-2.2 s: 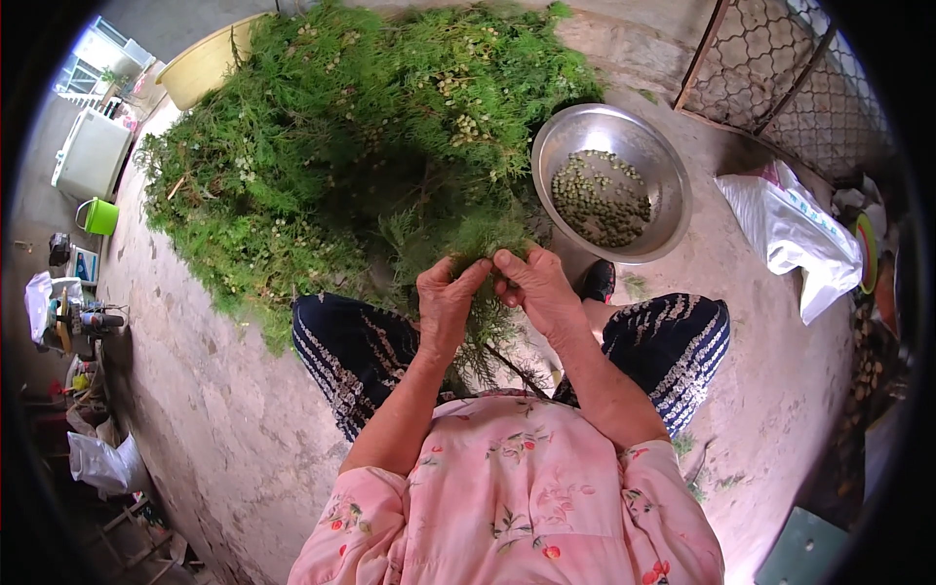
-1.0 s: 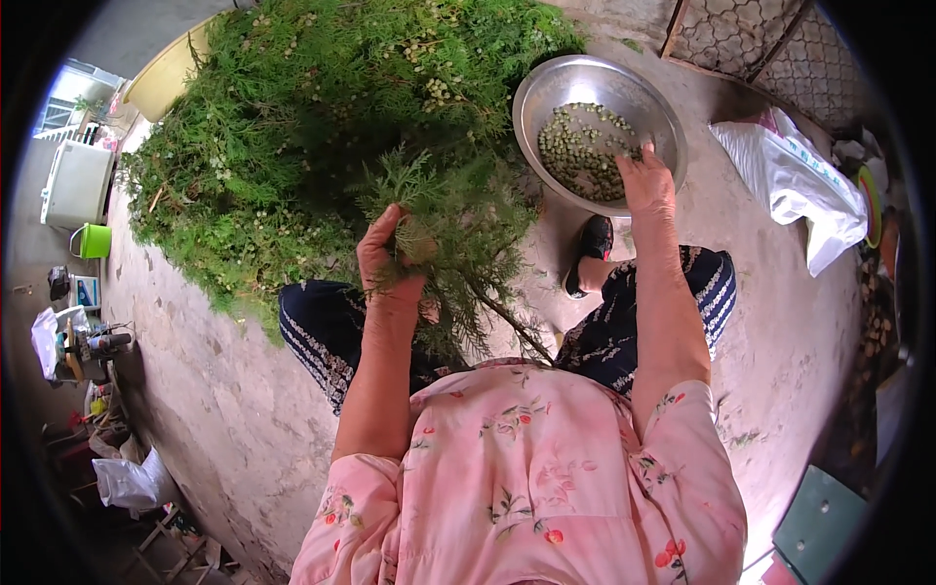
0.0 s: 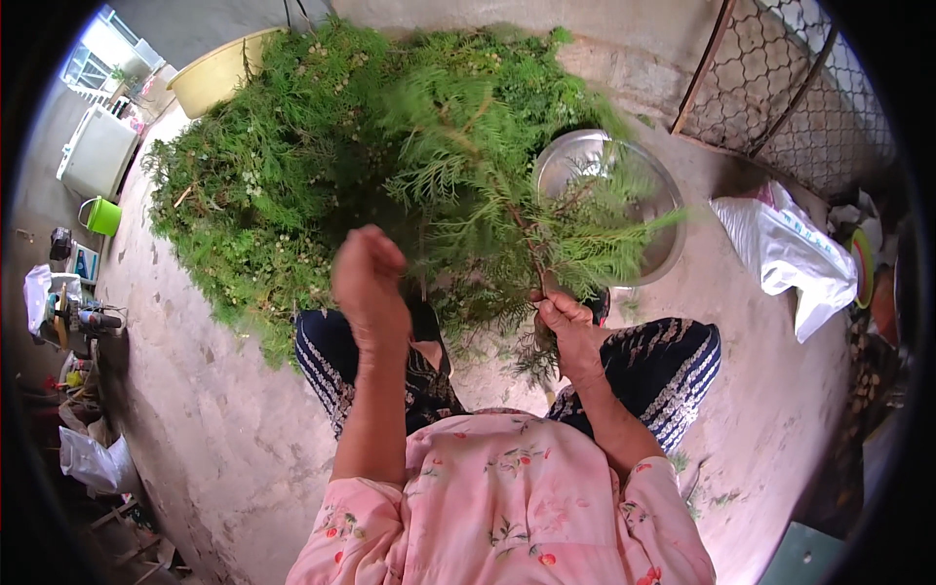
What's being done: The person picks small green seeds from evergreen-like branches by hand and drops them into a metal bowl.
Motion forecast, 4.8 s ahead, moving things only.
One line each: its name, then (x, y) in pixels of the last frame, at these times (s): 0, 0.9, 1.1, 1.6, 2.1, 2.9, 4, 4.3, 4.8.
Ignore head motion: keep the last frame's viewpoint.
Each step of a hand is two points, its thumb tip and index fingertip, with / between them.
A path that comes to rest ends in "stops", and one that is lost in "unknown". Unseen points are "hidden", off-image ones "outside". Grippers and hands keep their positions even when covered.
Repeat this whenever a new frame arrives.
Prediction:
long evergreen branch: (505, 205) (456, 209) (456, 240) (756, 238) hidden hidden hidden hidden hidden
left hand: (361, 241)/(382, 232) (388, 215)/(402, 208) (374, 213)/(393, 207) (358, 207)/(368, 200) (375, 183)/(382, 179) (338, 190)/(350, 185) (328, 206)/(341, 197) stops
right hand: (541, 306)/(531, 301) (545, 319)/(530, 318) (540, 336)/(536, 322) (741, 354)/(732, 351) (730, 487)/(739, 489) (529, 310)/(526, 310) (514, 307)/(511, 301) (494, 319)/(495, 315) (481, 306)/(478, 305)

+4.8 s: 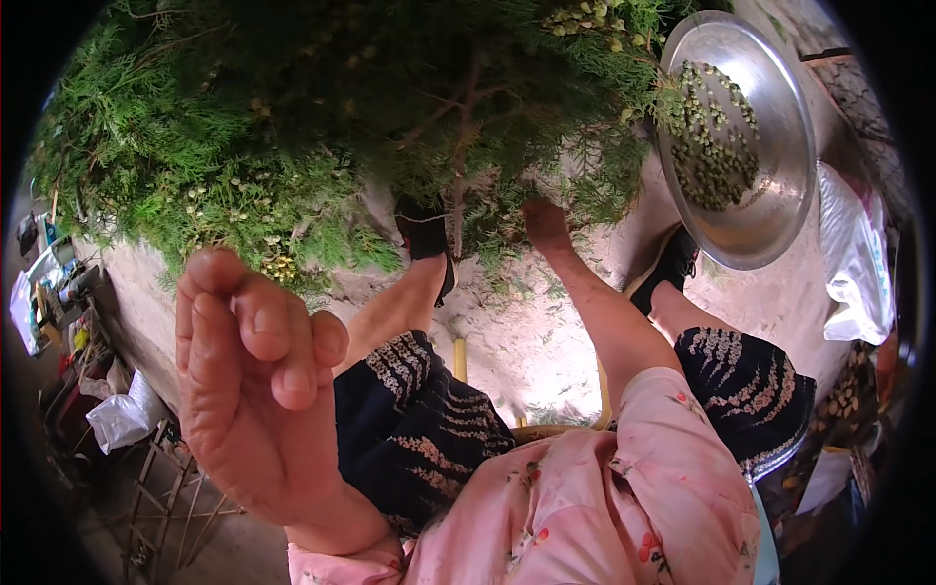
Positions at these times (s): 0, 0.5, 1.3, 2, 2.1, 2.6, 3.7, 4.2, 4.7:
small clump of evergreen scraps: (497, 224) (497, 224) (519, 220) (531, 303) stops
left hand: (189, 303)/(214, 241) (198, 301)/(228, 245) (208, 304)/(242, 247) (215, 287)/(249, 231) (233, 281)/(270, 222) (242, 270)/(288, 166) (591, 315)/(565, 305) (578, 381)/(587, 377) (575, 367)/(582, 356)
right hand: (526, 213)/(522, 209) (561, 212)/(561, 197) (470, 227)/(457, 205) (573, 181)/(587, 164) (507, 223)/(519, 196) (571, 290)/(570, 282) (617, 303)/(600, 275) (698, 191)/(711, 170) (654, 82)/(648, 83)

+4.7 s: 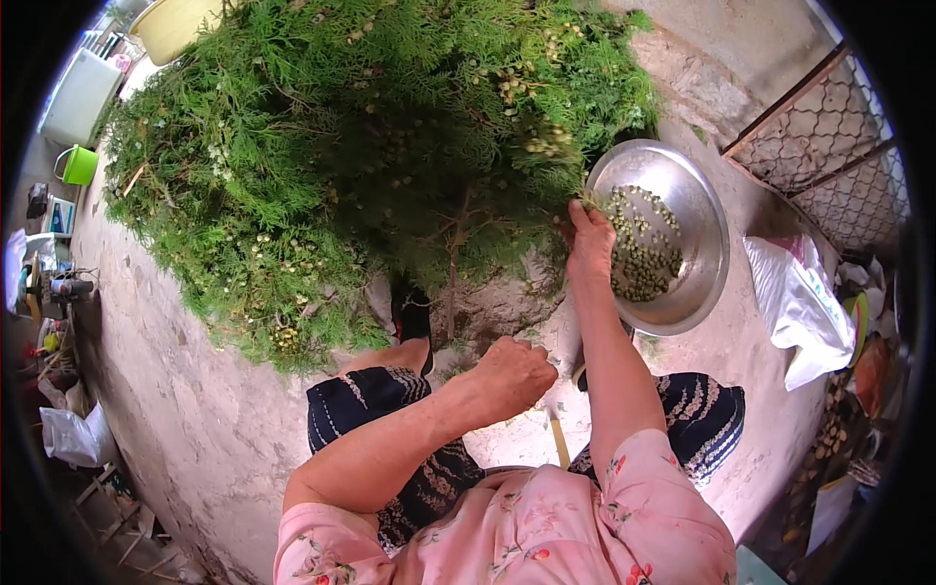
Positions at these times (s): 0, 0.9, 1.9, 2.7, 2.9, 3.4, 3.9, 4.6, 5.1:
evergreen branch with curved brown stem: hidden hidden outside (378, 15) (356, 7) outside (461, 56) (512, 170) (577, 152)
left hand: (527, 385)/(531, 378) (499, 332)/(498, 328) (316, 181)/(323, 169) (338, 174)/(345, 163) (333, 175)/(340, 163) (311, 177)/(319, 165) (330, 169)/(334, 161) (483, 173)/(470, 155) (560, 233)/(562, 196)
right hand: (574, 203)/(571, 204) (580, 209)/(576, 208) (352, 11)/(377, 10) (472, 69)/(469, 56) (448, 59)/(449, 34) outside (572, 92)/(567, 107) (586, 222)/(578, 213) (570, 213)/(585, 205)

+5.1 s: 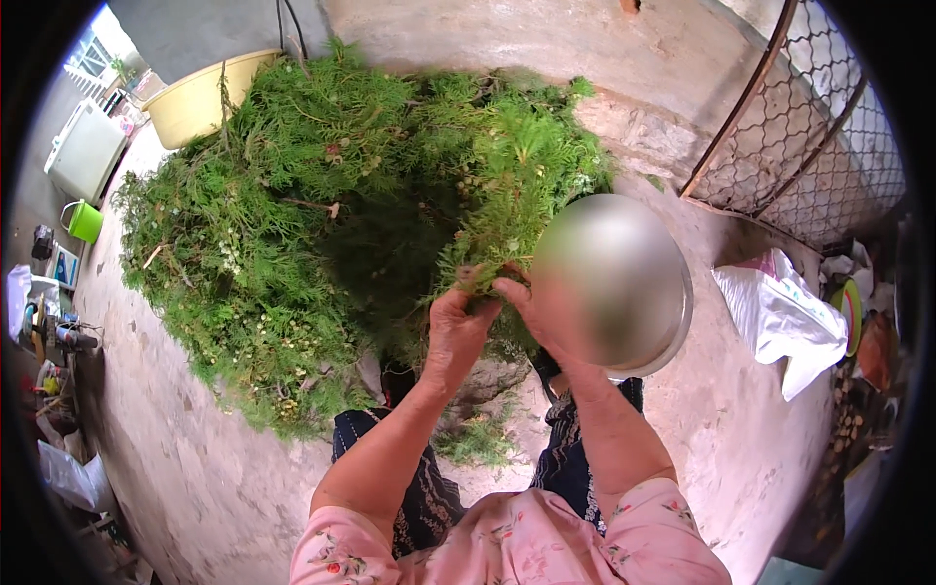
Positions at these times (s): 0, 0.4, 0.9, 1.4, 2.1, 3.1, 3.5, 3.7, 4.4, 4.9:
evergreen branch with curved brown stem: (509, 234) (511, 225) (478, 249) (480, 258) (467, 255) (475, 260) (496, 266) (496, 265) (469, 264) (473, 264)
left hand: (497, 303)/(496, 273) (519, 315)/(520, 264) (498, 272)/(490, 271) (492, 279)/(490, 277) (476, 274)/(461, 285) (475, 273)/(475, 273) (494, 280)/(490, 275) (491, 281)/(489, 276) (466, 263)/(483, 266) (464, 276)/(473, 279)
right hand: (507, 285)/(521, 277) (528, 263)/(528, 264) (491, 289)/(488, 291) (494, 275)/(502, 265) (549, 232)/(538, 226) (505, 268)/(501, 255) (518, 253)/(520, 256) (532, 257)/(532, 253) (523, 259)/(499, 250) (495, 295)/(488, 276)

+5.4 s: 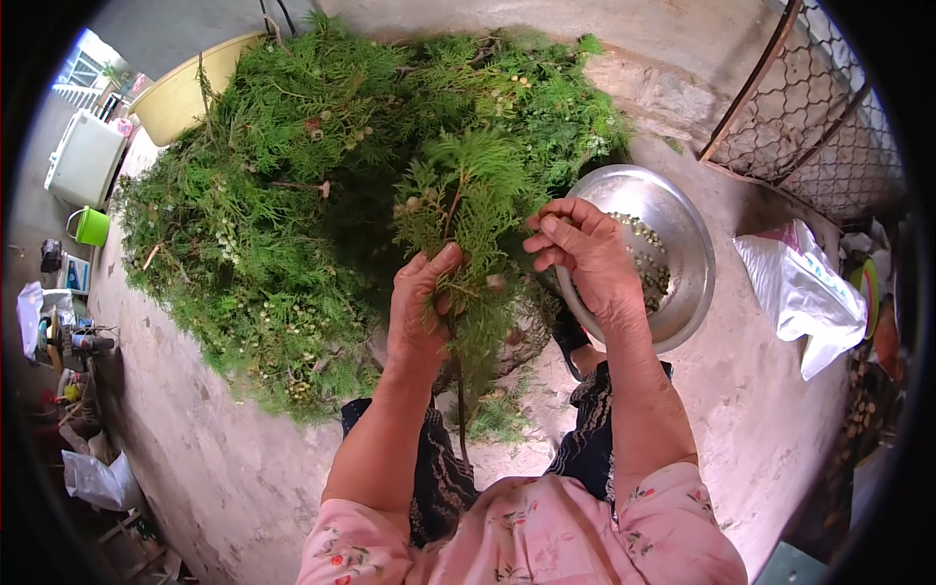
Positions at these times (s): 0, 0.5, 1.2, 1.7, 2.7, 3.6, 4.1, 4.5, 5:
evergreen branch with curved brown stem: (461, 241) (443, 234) (403, 239) (414, 244) (453, 250) (421, 268) (419, 281) (419, 273) (431, 278)
left hand: (451, 246)/(449, 260) (440, 238)/(440, 249) (386, 234)/(393, 245) (408, 231)/(408, 255) (429, 241)/(465, 241) (437, 281)/(463, 252) (437, 299)/(469, 265) (433, 284)/(452, 252) (451, 289)/(476, 260)
right hand: (549, 218)/(545, 219) (496, 272)/(493, 257) (555, 233)/(534, 235) (525, 246)/(517, 242) (667, 200)/(652, 195) (607, 194)/(597, 191) (555, 226)/(550, 236) (552, 247)/(542, 239) (559, 236)/(547, 247)

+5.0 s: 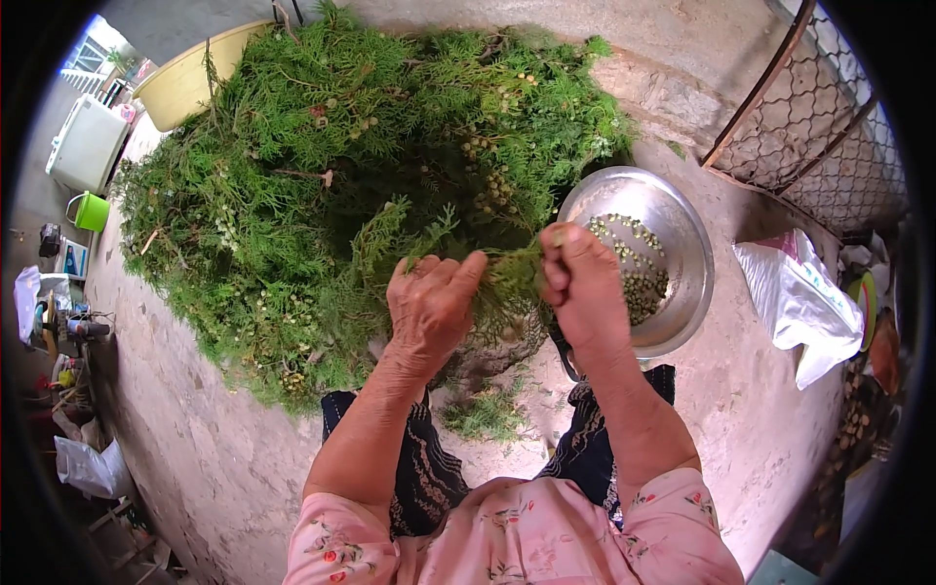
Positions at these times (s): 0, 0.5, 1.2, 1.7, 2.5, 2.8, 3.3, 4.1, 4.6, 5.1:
evergreen branch with curved brown stem: (431, 271) (423, 258) (429, 267) (445, 276) (500, 265) (496, 264) (456, 250) (403, 298) (495, 337) (486, 407)
left hand: (452, 282)/(478, 253) (426, 256)/(439, 221) (456, 263)/(467, 238) (463, 275)/(467, 248) (517, 257)/(518, 250) (533, 269)/(528, 260) (445, 227)/(455, 236) (331, 263)/(346, 239) (350, 325)/(360, 311) (503, 363)/(499, 352)
right hand: (562, 231)/(550, 242) (535, 269)/(523, 270) (513, 294)/(517, 281) (662, 240)/(651, 232) (561, 281)/(547, 259) (547, 281)/(534, 263) (624, 251)/(619, 242) (505, 365)/(491, 367) (489, 387)/(490, 379) (493, 443)/(490, 429)

